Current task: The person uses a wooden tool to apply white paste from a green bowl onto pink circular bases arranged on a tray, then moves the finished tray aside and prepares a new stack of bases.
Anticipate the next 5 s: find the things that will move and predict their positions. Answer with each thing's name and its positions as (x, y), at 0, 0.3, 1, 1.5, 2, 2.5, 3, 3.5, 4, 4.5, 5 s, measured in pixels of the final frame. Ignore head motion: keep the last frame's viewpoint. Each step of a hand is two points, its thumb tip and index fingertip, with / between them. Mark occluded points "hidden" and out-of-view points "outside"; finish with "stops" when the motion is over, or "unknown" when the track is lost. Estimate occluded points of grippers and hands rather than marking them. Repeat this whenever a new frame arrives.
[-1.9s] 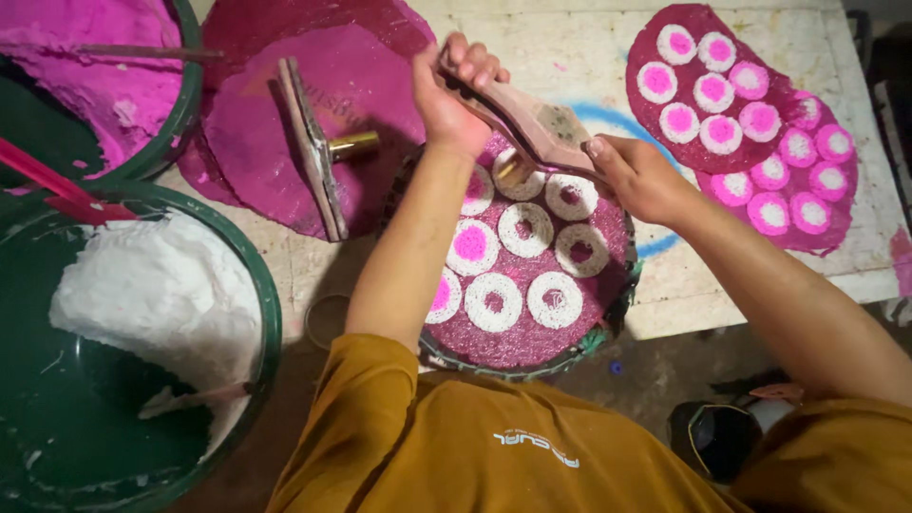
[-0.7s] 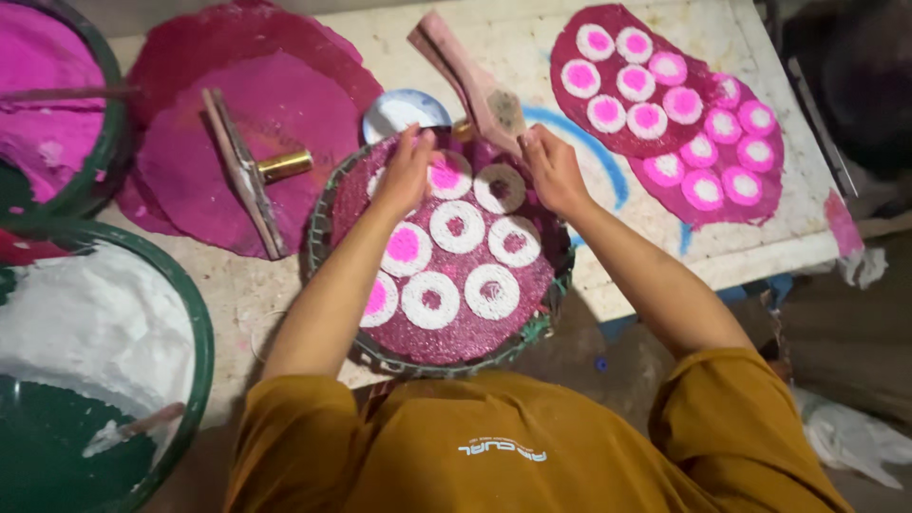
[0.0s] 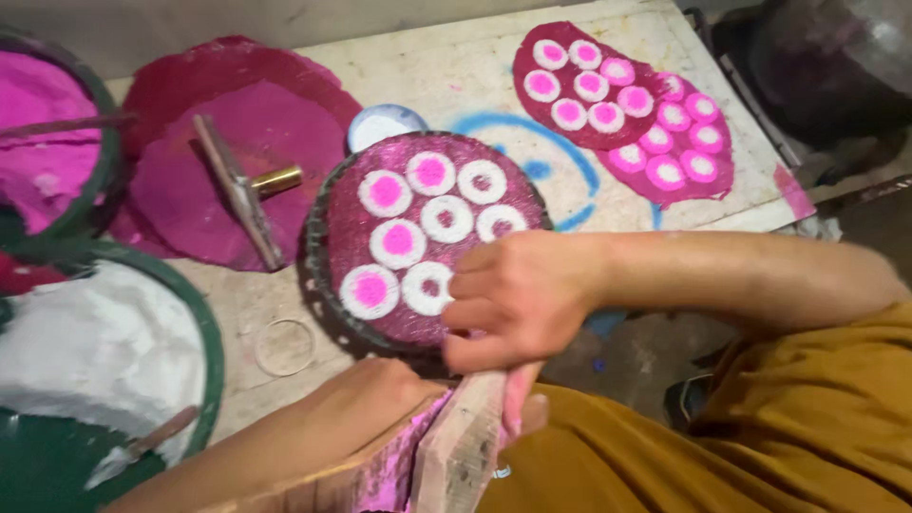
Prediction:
wooden dough press with pink paste: (445, 453) outside outside outside outside outside outside (32, 364) (37, 345) outside outside
wooden spatula for pink paste: (68, 125) (68, 125) (70, 99) (70, 80) (18, 126) (109, 143) (26, 200) (90, 341) (61, 339) (79, 350) (100, 314)
left hand: (456, 443)/(476, 420) outside outside outside outside outside outside (70, 380)/(37, 346) (55, 369)/(18, 334) outside outside
right hand: (499, 424)/(485, 347) outside outside (87, 104)/(41, 70) (1, 133)/(5, 129) (84, 144)/(58, 151) outside (80, 356)/(11, 366) (29, 359)/outside (54, 378)/(2, 358) (66, 345)/(31, 325)

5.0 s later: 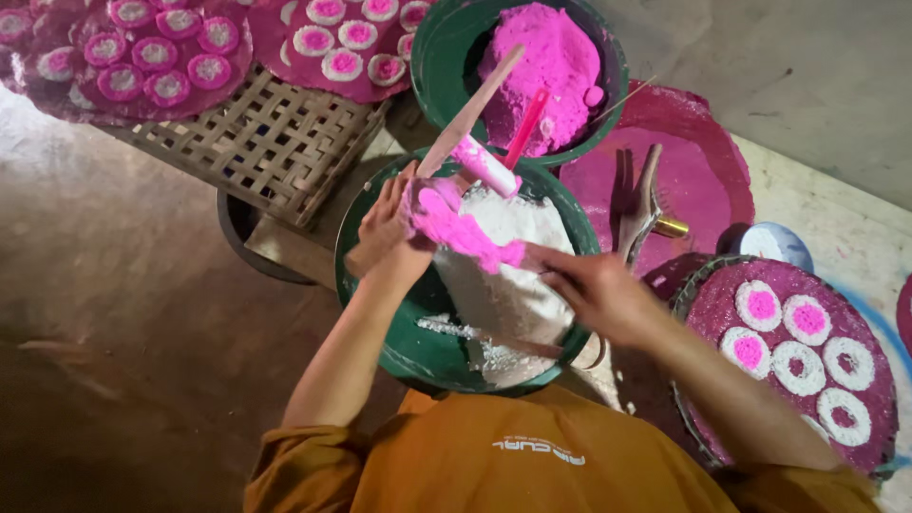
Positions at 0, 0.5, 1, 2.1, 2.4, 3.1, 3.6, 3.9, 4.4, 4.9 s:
wooden dough press with pink paste: (430, 182) (464, 255) (460, 251) (441, 159) (464, 155) (565, 293) (520, 437) (646, 401) outside (859, 431)
wooden spatula for pink paste: (520, 256) (632, 265) (620, 264) (505, 257) (524, 222) (588, 112) (588, 112) (588, 112) hidden hidden
left hand: (434, 207)/(418, 167) (478, 297)/(474, 249) (468, 266)/(469, 233) (437, 194)/(416, 142) (430, 184)/(428, 146) (519, 351)/(548, 308) (539, 460)/(566, 424) (620, 457)/(657, 402) outside (778, 323)/(817, 321)
right hand: (545, 281)/(531, 249) (539, 297)/(507, 270) (518, 286)/(499, 259) (527, 269)/(510, 245) (559, 230)/(530, 210) (712, 218)/(646, 118) (578, 491)/(585, 443) outside/(670, 405) outside outside/(853, 502)

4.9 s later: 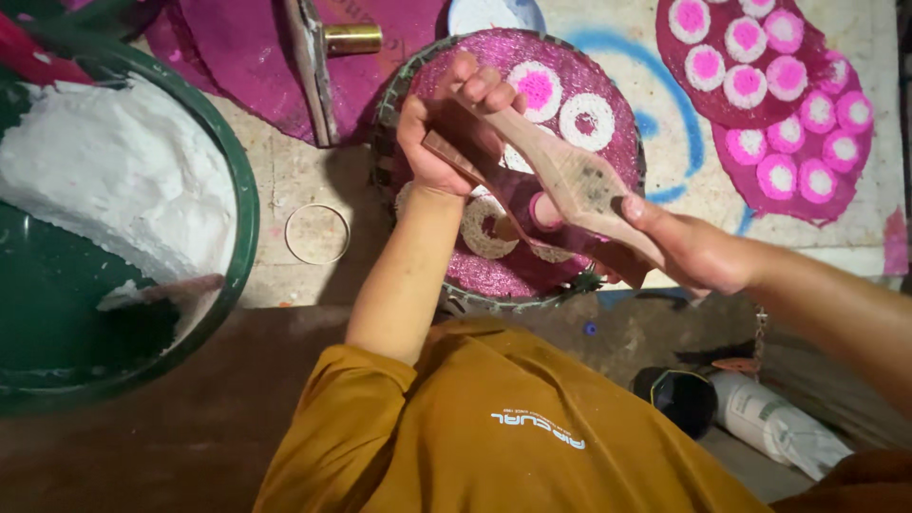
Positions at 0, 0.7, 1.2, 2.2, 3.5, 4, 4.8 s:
wooden dough press with pink paste: (559, 188) (531, 199) (666, 199) (556, 178) (608, 182) (616, 123) (625, 119)
round woven bamboo tray: (510, 171) (510, 171) (510, 169) (511, 151) stops
left hand: (417, 100)/(464, 75) (375, 57)/(445, 71) (430, 269)/(375, 219) (428, 76)/(461, 67) (519, 58)/(542, 73) outside outside
right hand: (636, 202)/(597, 254) (588, 250)/(576, 260) (681, 327)/(597, 217) (630, 211)/(598, 259) (675, 220)/(647, 266) (693, 154)/(648, 205) (693, 148)/(648, 200)

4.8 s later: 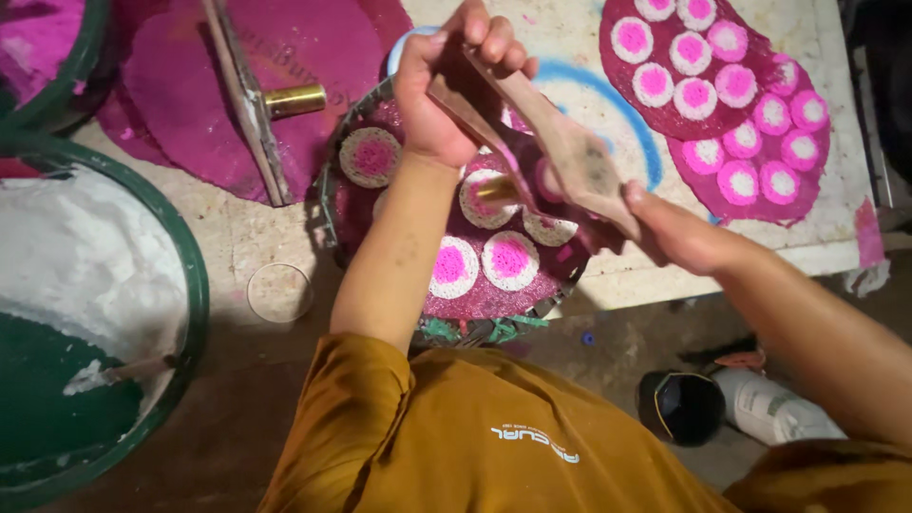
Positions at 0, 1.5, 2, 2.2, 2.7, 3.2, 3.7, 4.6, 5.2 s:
wooden dough press with pink paste: (559, 164) outside (297, 19) stops
round woven bamboo tray: (456, 200) (456, 200) (479, 218) (478, 216) (478, 215) (461, 214) (467, 223) (473, 192) (473, 192)
dark pink round sheet with paste rings: (463, 197) (463, 197) (485, 207) (481, 208) (482, 205) (458, 200) (460, 208) (749, 61) (773, 68)
left hand: (437, 44)/(465, 53) (195, 371)/(217, 340) (359, 290)/(352, 256) (373, 279)/(354, 234) (383, 256)/(359, 217) (354, 227)/(340, 219) (368, 229)/(354, 210) (744, 26)/outside (784, 23)/outside
right hand: (626, 185)/(595, 234) (320, 20)/outside (435, 79)/(451, 45) (575, 140)/(588, 123) (604, 161)/(607, 138) (587, 140)/(588, 131) (589, 141)/(592, 132) outside outside

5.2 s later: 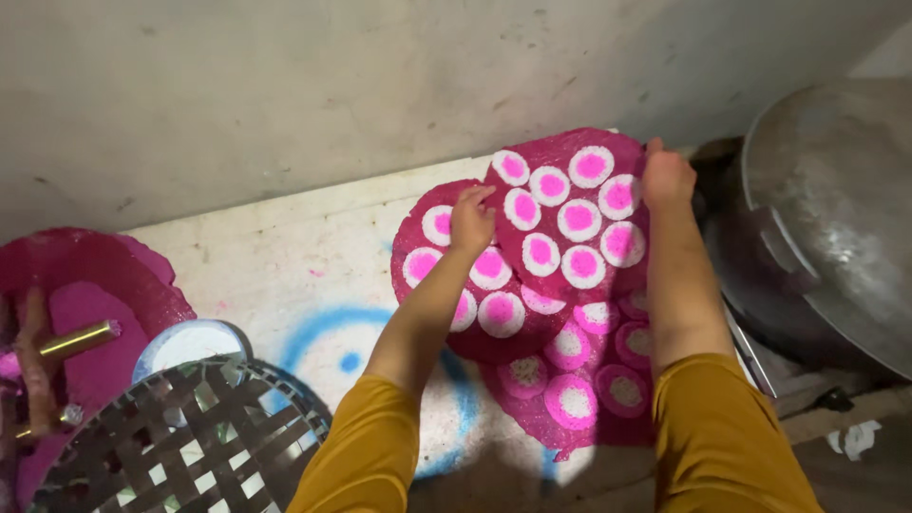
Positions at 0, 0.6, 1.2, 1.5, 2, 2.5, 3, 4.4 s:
wooden dough press with pink paste: (28, 359) (28, 359) (28, 359) (1, 351) (51, 314) (117, 401) (225, 457) (192, 296)
wooden dough press with white paste: (14, 442) (14, 442) (14, 442) outside outside outside hidden outside
round woven bamboo tray: (185, 456) (180, 503) (167, 498) outside stops
dark pink round sheet with paste rings: (570, 214) (541, 189) stops
left hand: (493, 208)/(496, 183) (231, 391)/(224, 350) outside outside outside outside (81, 380)/(57, 349) outside
right hand: (651, 160)/(654, 150) (390, 287)/(380, 263) (136, 448)/(119, 425) outside (6, 379)/(54, 336) outside/(89, 478) outside/(209, 510) (72, 344)/(71, 320)

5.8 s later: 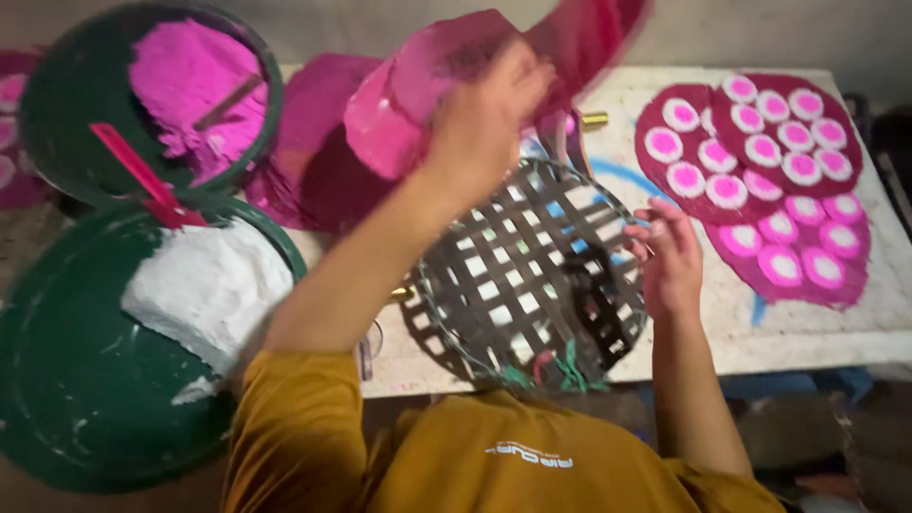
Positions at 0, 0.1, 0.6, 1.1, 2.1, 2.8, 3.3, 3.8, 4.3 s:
wooden dough press with white paste: (373, 328) (373, 328) (373, 328) (373, 328) (373, 328) (373, 328) (373, 328) (373, 328) (364, 290)
bunch of empty round pink sheets: (470, 86) (537, 152) (560, 271) (557, 264) (567, 264) (557, 263) (559, 261) (539, 269) (542, 255)
left hand: (510, 115)/(541, 84) (545, 224)/(579, 198) (453, 287)/(422, 257) (448, 302)/(414, 263) (536, 318)/(499, 250) (492, 261)/(466, 235) (474, 253)/(450, 222) (442, 258)/(414, 223) (376, 323)/(345, 310)
right hand: (661, 225)/(655, 207) (717, 233)/(672, 214) (670, 282)/(729, 252) (518, 309)/(518, 296) (673, 266)/(673, 261) (653, 269)/(674, 256) (651, 278)/(682, 259) (633, 289)/(661, 248) (691, 283)/(704, 261)

